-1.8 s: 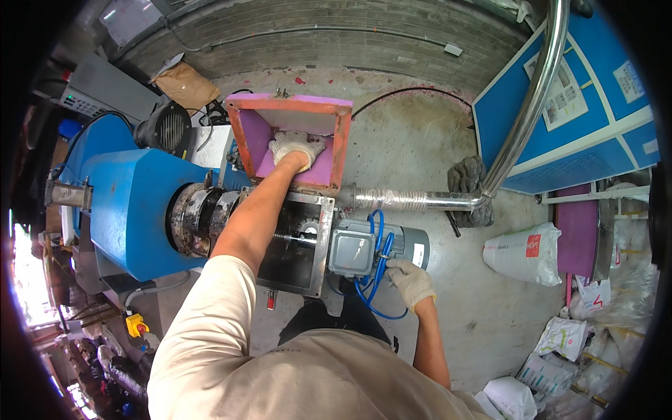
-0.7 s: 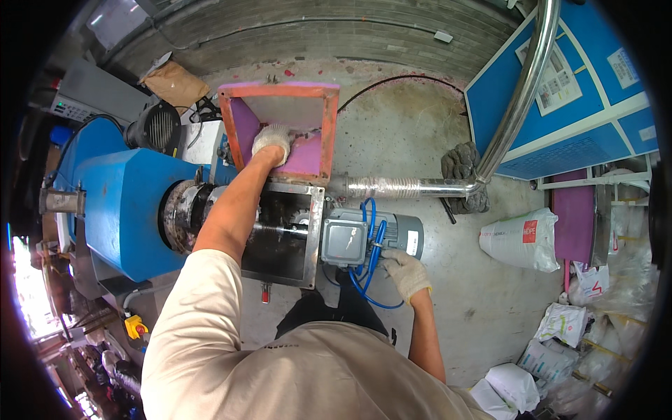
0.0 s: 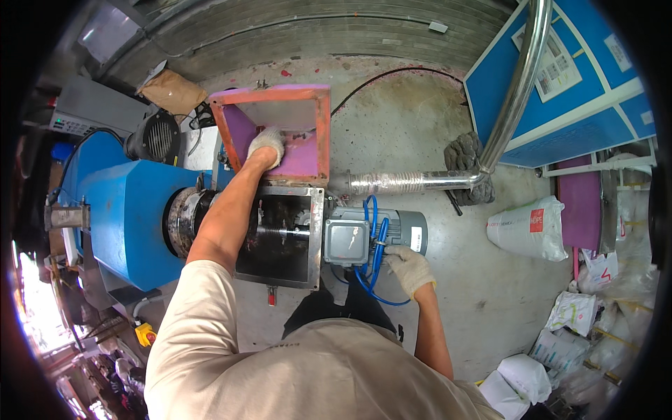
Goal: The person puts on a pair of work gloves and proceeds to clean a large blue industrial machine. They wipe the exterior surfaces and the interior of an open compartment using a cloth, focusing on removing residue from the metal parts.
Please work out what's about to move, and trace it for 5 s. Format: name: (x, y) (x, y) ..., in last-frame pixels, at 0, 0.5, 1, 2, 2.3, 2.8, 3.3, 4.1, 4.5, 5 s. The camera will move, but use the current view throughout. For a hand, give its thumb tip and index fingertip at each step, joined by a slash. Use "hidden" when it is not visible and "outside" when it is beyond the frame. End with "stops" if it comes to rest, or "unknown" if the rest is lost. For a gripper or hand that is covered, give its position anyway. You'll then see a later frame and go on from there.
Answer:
left hand: (281, 137)/(280, 133) (299, 140)/(299, 137) (223, 162)/(227, 154) (125, 292)/(125, 285) (106, 281)/(98, 276) (131, 242)/(120, 229) (138, 249)/(130, 238) (135, 257)/(112, 235) stops
right hand: (392, 258)/(388, 252) (391, 259)/(387, 252) (377, 263)/(376, 254) (305, 292)/(306, 276) (315, 293)/(312, 279) (279, 248)/(278, 238) (301, 256)/(301, 253) stops

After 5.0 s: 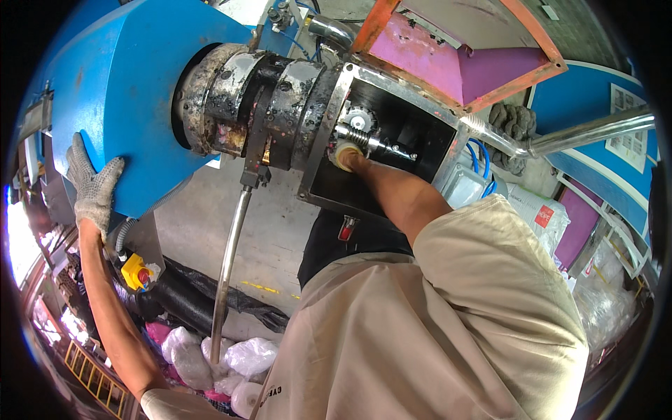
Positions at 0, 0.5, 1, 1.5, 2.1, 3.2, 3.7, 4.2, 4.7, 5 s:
clump of black residue: hidden hidden (336, 156) (368, 146) (120, 243) (105, 189) hidden hidden hidden hidden
left hand: (115, 161)/(77, 135) (117, 155)/(78, 131) (120, 147)/(80, 125) (122, 142)/(85, 118) (89, 299)/(67, 275) (227, 303)/(224, 293) (254, 271)/(254, 266) (274, 276)/(274, 278) (273, 275)/(266, 264) (277, 282)/(272, 280)
right hand: (332, 159)/(336, 156) (330, 156)/(335, 153) (332, 166)/(334, 158) (368, 151)/(358, 139) (109, 267)/(104, 246) (93, 180)/(92, 176) (74, 267)/(68, 236) (508, 275)/(514, 256) (469, 267)/(470, 255) (428, 271)/(426, 260)

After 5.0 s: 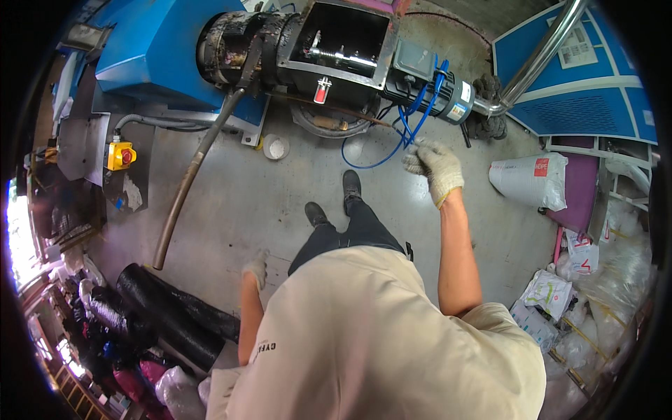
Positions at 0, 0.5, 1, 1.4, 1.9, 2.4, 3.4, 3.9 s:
translucent white plastic scoop jug: (275, 147) (275, 147) (275, 147) (275, 147) (279, 146) (290, 176) (255, 79) (180, 43)
left hand: (266, 252)/(262, 258) (267, 260)/(261, 260) (282, 194)/(275, 197) (281, 157)/(290, 168) (285, 155)/(282, 160) (279, 186)/(276, 182) (233, 97)/(231, 95) (146, 67)/(153, 72)
right hand: (421, 149)/(416, 143) (369, 177)/(367, 172) (399, 215)/(398, 212) (404, 219)/(404, 217) (408, 217)/(409, 216) (299, 171)/(292, 165) (257, 94)/(254, 92) outside

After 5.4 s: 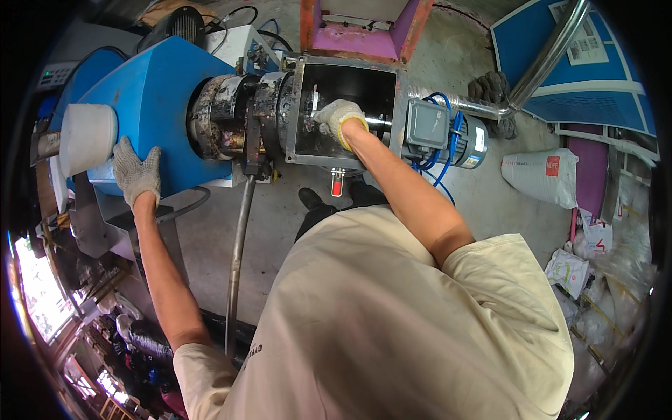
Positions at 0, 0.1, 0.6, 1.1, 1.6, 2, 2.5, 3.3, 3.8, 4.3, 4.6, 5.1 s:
right hand: (325, 118)/(324, 119) (322, 116)/(322, 118) (313, 122)/(320, 127) (324, 107)/(325, 103) (322, 148)/(326, 150) (335, 157)/(337, 156) (319, 137)/(314, 138) (316, 139)/(313, 139) (309, 125)/(306, 125) (311, 129)/(310, 130) (311, 129)/(312, 130) (337, 106)/(340, 109)

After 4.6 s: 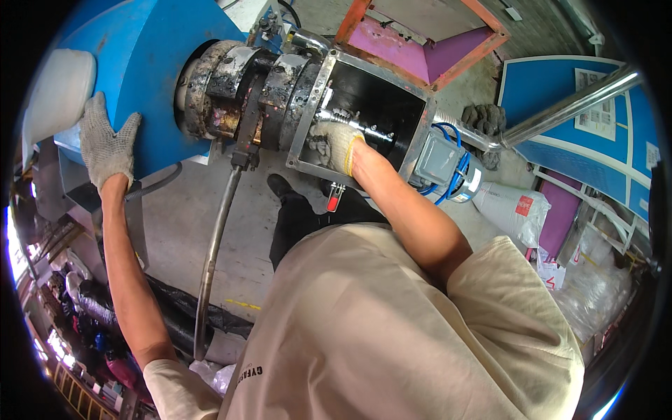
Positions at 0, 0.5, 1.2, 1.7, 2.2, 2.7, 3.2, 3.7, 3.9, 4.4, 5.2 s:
right hand: (311, 129)/(312, 131) (348, 114)/(351, 118) (306, 86)/(305, 90) (72, 215)/(76, 210) (101, 187)/(100, 181) (96, 194)/(93, 195) (96, 199)/(97, 198) (97, 192)/(98, 192) (96, 200)/(96, 200) (101, 222)/(99, 215) (348, 121)/(350, 115)

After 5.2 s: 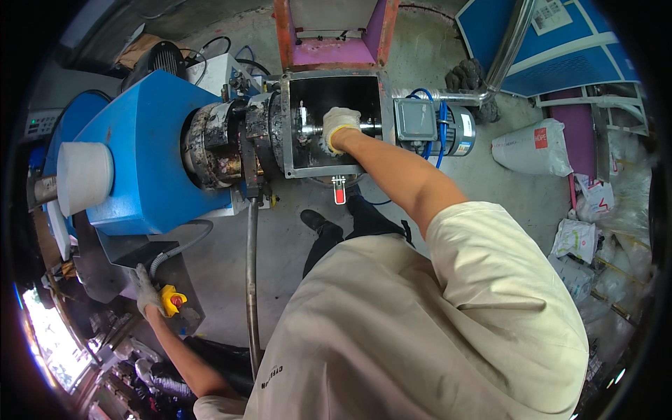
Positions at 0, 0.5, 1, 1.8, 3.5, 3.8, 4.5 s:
right hand: (335, 129)/(335, 124) (330, 131)/(330, 127) (339, 136)/(337, 131) (301, 111)/(306, 104) (316, 105)/(316, 113) (305, 117)/(308, 106) (299, 113)/(309, 108)

